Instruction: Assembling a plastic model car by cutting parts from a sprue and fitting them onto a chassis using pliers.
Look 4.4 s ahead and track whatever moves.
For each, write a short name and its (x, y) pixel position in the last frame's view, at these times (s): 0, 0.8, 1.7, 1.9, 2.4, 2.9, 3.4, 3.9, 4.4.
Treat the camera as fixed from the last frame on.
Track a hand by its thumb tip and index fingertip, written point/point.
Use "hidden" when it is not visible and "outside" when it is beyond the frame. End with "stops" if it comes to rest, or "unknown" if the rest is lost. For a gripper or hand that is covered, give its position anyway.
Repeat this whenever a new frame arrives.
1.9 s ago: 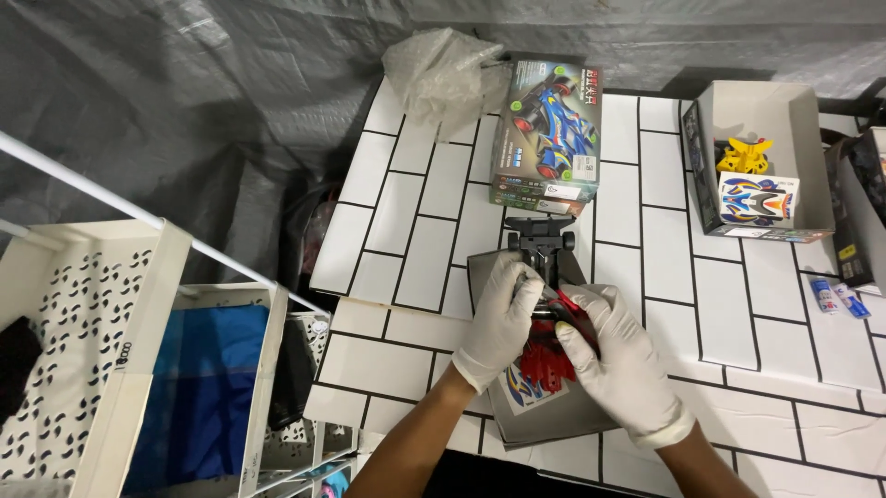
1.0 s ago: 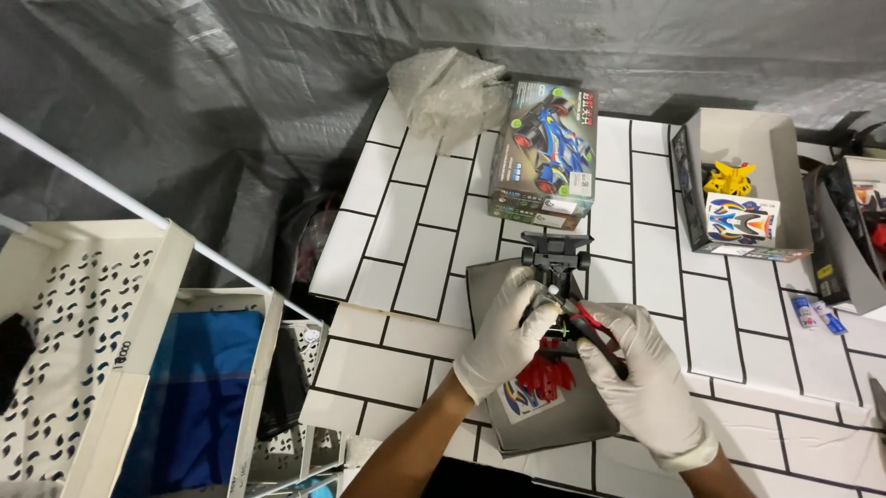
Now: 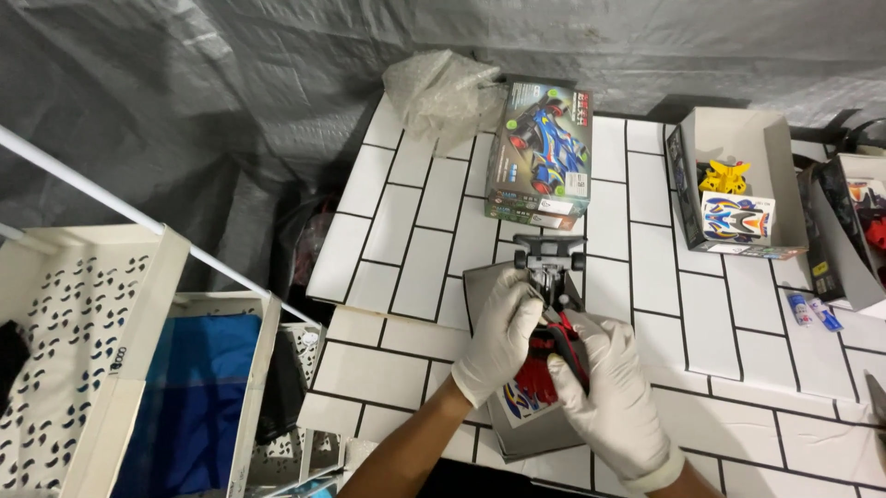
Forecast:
black model car chassis: (550, 289) (534, 279) (526, 255) (530, 256) (540, 259) (552, 259) stops
red-handled pliers: (565, 336) (623, 324) (676, 343) stops
left hand: (532, 298)/(538, 311) (556, 312)/(542, 286) (522, 291)/(534, 254) (533, 290)/(523, 254) (544, 302)/(541, 278) (559, 294)/(552, 276) (559, 301)/(551, 270) (545, 307)/(534, 300) (545, 303)/(534, 315)
right hand: (554, 360)/(566, 313) (614, 344)/(622, 307) (569, 305)/(576, 285) (544, 286)/(548, 270) (558, 290)/(557, 282) (565, 287)/(565, 289) (568, 290)/(569, 283) (563, 294)/(571, 286) (574, 292)/(577, 291)

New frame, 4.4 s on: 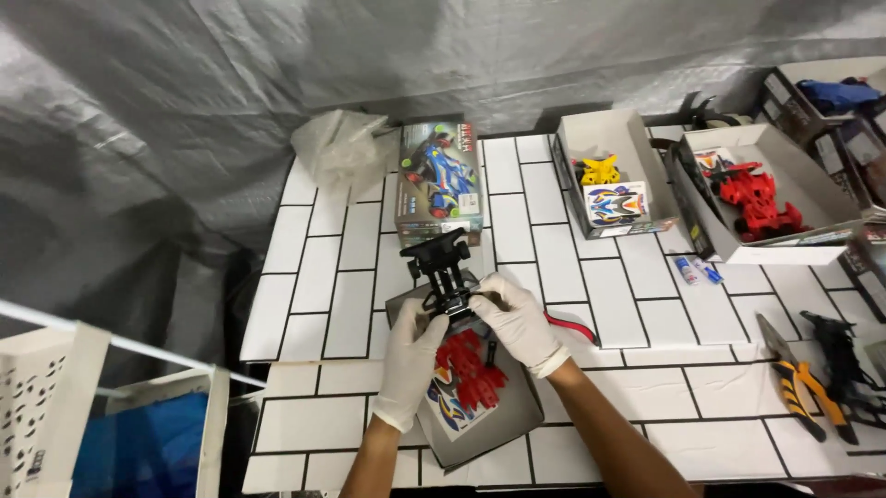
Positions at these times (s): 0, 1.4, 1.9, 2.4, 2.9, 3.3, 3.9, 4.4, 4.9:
left hand: (443, 315)/(434, 329) (436, 321)/(431, 317) (441, 328)/(430, 323) (435, 333)/(432, 323) (429, 331)/(435, 321) (395, 342)/(417, 328) (434, 332)/(431, 328) stops
right hand: (472, 300)/(477, 298) (484, 295)/(469, 296) (470, 306)/(461, 306) (464, 303)/(461, 306) (464, 311)/(463, 318) (473, 305)/(472, 297) (462, 309)/(459, 308) stops

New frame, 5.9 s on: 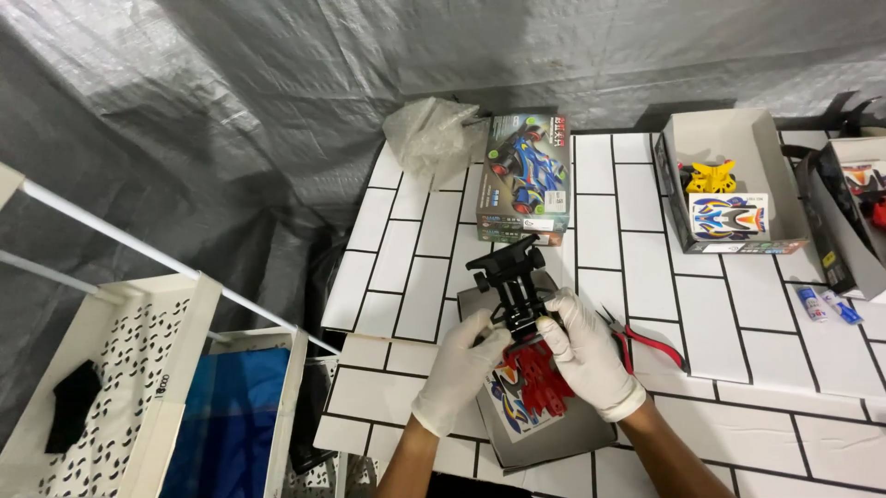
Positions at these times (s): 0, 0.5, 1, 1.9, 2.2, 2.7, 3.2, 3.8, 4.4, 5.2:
black model car chassis: (515, 292) (514, 292) (529, 276) (501, 314) (500, 300) (505, 289) (526, 295) (543, 305) (524, 337) (529, 380)
left hand: (505, 332)/(486, 348) (507, 335)/(510, 350) (489, 348)/(499, 356) (509, 315)/(498, 306) (501, 317)/(492, 311) (493, 308)/(495, 300) (512, 316)/(511, 304) (520, 320)/(526, 293) (505, 334)/(506, 337) (537, 326)/(532, 321)
right hand: (545, 320)/(546, 314) (552, 320)/(547, 311) (567, 309)/(566, 294) (563, 311)/(562, 280) (552, 307)/(551, 287) (560, 327)/(539, 317) (544, 328)/(530, 326) (559, 320)/(555, 328) (566, 298)/(555, 301) (530, 325)/(520, 283)

